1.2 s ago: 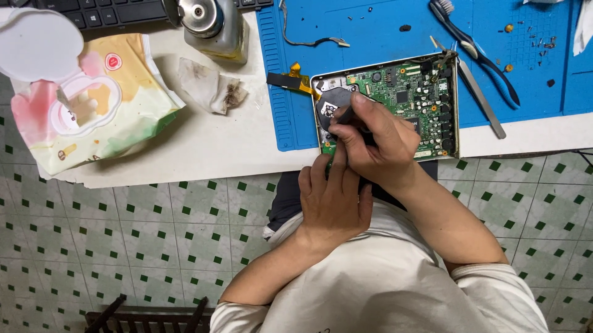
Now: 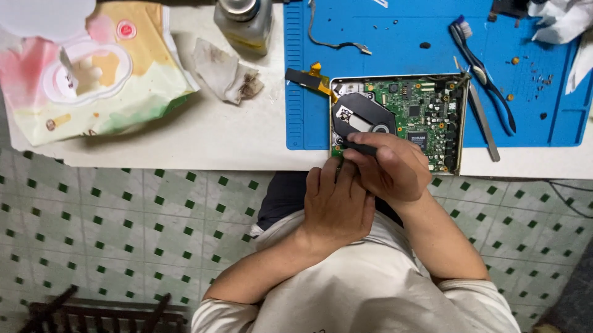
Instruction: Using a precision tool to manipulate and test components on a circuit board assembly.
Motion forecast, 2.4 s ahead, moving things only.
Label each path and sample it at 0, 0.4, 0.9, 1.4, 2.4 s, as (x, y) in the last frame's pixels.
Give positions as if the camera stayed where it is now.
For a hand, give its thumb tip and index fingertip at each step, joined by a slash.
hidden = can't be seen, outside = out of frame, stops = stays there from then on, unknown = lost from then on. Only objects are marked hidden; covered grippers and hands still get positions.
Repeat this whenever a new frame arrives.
black precision tweezers: (365, 149) (361, 147) (356, 145) (361, 144) (354, 143)
left hand: (370, 193)/(362, 176) (363, 191)/(357, 172) (359, 189)/(357, 173) (359, 189)/(355, 174) (361, 188)/(360, 156)
right hand: (349, 154)/(376, 148) (355, 151)/(380, 141) (352, 150)/(377, 139) (355, 148)/(382, 136) (356, 145)/(370, 141)

